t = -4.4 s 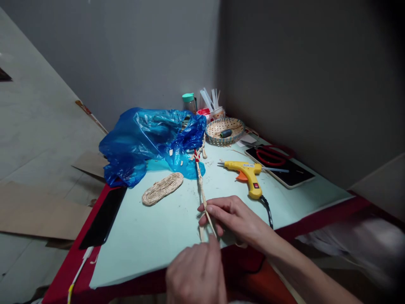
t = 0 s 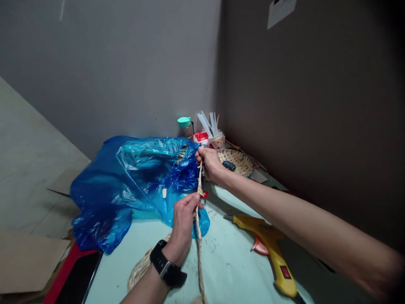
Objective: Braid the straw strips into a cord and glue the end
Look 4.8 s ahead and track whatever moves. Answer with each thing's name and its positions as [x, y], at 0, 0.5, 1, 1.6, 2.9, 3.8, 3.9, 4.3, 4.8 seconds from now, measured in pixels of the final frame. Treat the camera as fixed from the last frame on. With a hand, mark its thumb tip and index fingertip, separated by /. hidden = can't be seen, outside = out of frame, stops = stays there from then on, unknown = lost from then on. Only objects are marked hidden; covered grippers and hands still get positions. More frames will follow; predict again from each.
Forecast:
left hand: [199, 193]/[203, 205] [203, 202]/[202, 196] [200, 202]/[199, 198] [203, 204]/[203, 203] [203, 203]/[203, 203] [208, 207]/[207, 207] [209, 206]/[207, 207] [207, 206]/[207, 206] [200, 202]/[198, 200]
right hand: [193, 149]/[192, 150] [208, 159]/[214, 167] [205, 201]/[203, 201] [211, 199]/[213, 205] [203, 196]/[204, 201] [203, 183]/[202, 180] [201, 191]/[205, 183] [203, 201]/[204, 196] [215, 199]/[211, 199]

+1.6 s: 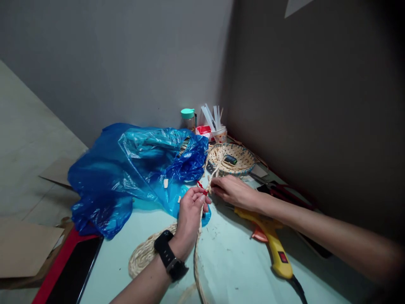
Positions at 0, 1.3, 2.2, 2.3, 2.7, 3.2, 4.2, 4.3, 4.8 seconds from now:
braided straw cord: [201, 220] [201, 221] [204, 217] [205, 217] [206, 219] [200, 218] [208, 192] [209, 190] [222, 191]
red twist tie: [203, 189] [203, 182] [206, 187] [203, 188] [204, 180] [205, 183] [215, 180] [216, 180] [219, 180]
right hand: [213, 190]/[215, 195] [207, 186]/[207, 191] [207, 174]/[205, 171] [205, 181]/[208, 174] [206, 191]/[208, 186] [218, 190]/[214, 190] [211, 194]/[215, 193] [210, 194]/[216, 191] [217, 186]/[224, 185]

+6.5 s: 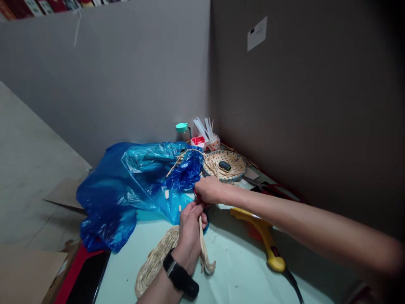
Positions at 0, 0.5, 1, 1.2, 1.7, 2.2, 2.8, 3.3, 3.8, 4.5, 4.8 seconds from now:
braided straw cord: [202, 171] [212, 183] [201, 179] [200, 178] [202, 179] [205, 181] [212, 178] [204, 168] [214, 174] [222, 178] [221, 173]
red twist tie: [197, 195] [200, 196] [200, 197] [199, 198] [202, 197] [201, 199] [198, 197] [198, 193] [198, 193] [199, 196] [199, 204]
left hand: [206, 203]/[203, 203] [201, 198]/[202, 202] [198, 196]/[202, 197] [198, 197]/[203, 198] [207, 203]/[205, 200] [210, 208]/[206, 206] [205, 205]/[203, 204] [206, 207]/[205, 207] [208, 208]/[208, 205] [212, 209]/[209, 210] [215, 208]/[214, 203]
right hand: [196, 197]/[195, 190] [217, 200]/[214, 203] [204, 199]/[194, 193] [206, 199]/[203, 200] [205, 196]/[208, 202] [219, 216]/[216, 220] [207, 211]/[210, 214] [199, 197]/[199, 191] [195, 204]/[192, 192] [203, 211]/[209, 215] [218, 195]/[216, 196]

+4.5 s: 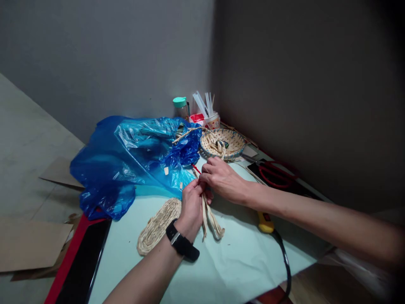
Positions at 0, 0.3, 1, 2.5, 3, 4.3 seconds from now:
braided straw cord: [222, 153] [222, 148] [218, 158] [212, 163] [213, 163] [210, 166]
left hand: [211, 182]/[208, 183] [214, 180]/[212, 177] [214, 188]/[215, 180] [213, 207]/[220, 209] [208, 194]/[201, 183] [208, 198]/[212, 205]
right hand: [202, 184]/[207, 188] [217, 169]/[215, 170] [224, 198]/[222, 196] [211, 194]/[214, 207] [209, 199]/[210, 215] [214, 200]/[217, 211]

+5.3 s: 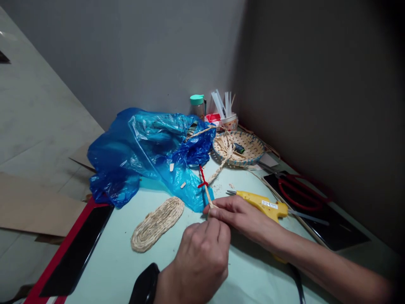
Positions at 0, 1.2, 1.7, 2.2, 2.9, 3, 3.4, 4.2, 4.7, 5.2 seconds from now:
left hand: [221, 237]/[225, 244] [212, 212]/[216, 216] [213, 213]/[211, 203] [206, 220]/[210, 230] [207, 212]/[209, 214] [211, 211]/[211, 208] [216, 213]/[217, 218] [211, 214]/[216, 219] [211, 219]/[213, 221] [224, 248]/[228, 257]
right hand: [208, 209]/[218, 225] [213, 225]/[215, 231] [211, 206]/[210, 210] [213, 211]/[223, 231] [212, 211]/[219, 230] [211, 210]/[217, 230] [216, 218]/[221, 230] [210, 210]/[210, 217] [213, 212]/[220, 232] [210, 216]/[218, 236]

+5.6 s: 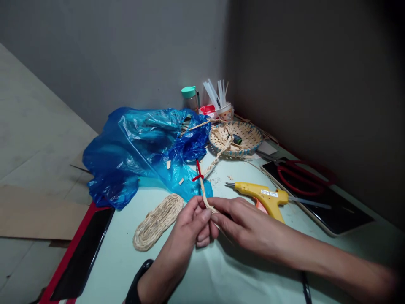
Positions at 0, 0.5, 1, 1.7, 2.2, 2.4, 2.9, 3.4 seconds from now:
left hand: [212, 207]/[214, 209] [212, 217]/[209, 230] [211, 213]/[209, 225] [208, 222]/[207, 241] [210, 243]/[220, 247] [210, 251]/[221, 242] [210, 216]/[214, 219] [211, 221]/[210, 242]
right hand: [213, 215]/[208, 224] [220, 228]/[224, 233] [222, 245]/[218, 249] [207, 215]/[212, 231] [210, 218]/[224, 239] [208, 222]/[225, 239] [209, 221]/[207, 238] [227, 239]/[220, 242]

